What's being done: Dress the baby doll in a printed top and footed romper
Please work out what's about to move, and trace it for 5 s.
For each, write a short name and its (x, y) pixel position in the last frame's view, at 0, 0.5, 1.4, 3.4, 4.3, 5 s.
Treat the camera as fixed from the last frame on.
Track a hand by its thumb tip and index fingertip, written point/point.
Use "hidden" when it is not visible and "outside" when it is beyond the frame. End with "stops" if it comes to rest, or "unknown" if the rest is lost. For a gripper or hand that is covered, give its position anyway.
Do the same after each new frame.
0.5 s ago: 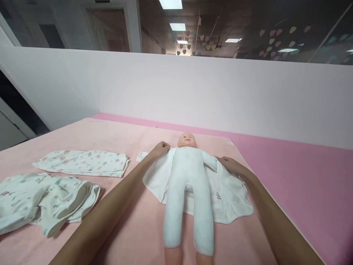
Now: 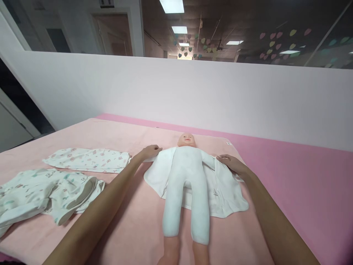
white baby top with printed sleeves: (192, 177) (192, 177) (192, 175) outside stops
white baby pants with pink print: (88, 160) (88, 160) (88, 160) (169, 242) (153, 263) outside
left hand: (162, 149)/(159, 153) (145, 153)/(139, 155) (144, 152)/(141, 152) unknown
right hand: (216, 156)/(217, 159) (235, 165)/(236, 163) (250, 170)/(251, 171) unknown

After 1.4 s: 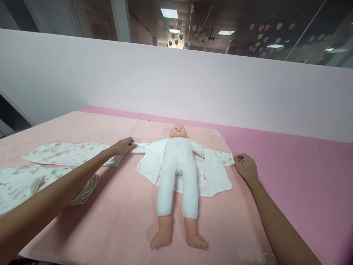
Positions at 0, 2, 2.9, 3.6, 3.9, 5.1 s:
white baby top with printed sleeves: (183, 163) outside stops
white baby pants with pink print: (73, 154) (163, 220) (150, 239) outside outside hidden

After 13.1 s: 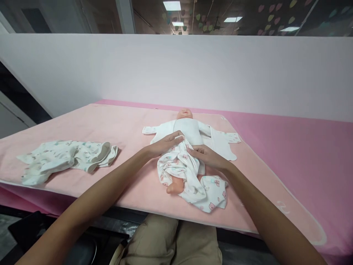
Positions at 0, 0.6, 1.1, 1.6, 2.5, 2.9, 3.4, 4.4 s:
white baby pants with pink print: (189, 175) (190, 172) (191, 173) (188, 169) (186, 167) (186, 169) (184, 166) (180, 169)
left hand: (185, 138)/(183, 144) (184, 144)/(184, 145) (185, 157)/(189, 152) (181, 142)/(181, 146) (184, 140)/(189, 146) (184, 151)/(189, 152) (181, 150)/(185, 146) unknown
right hand: (188, 150)/(186, 157) (190, 158)/(188, 160) (190, 149)/(186, 143) (196, 147)/(187, 145) (190, 156)/(182, 153) (187, 159)/(182, 149) (190, 160)/(183, 153) (185, 171)/(179, 156)

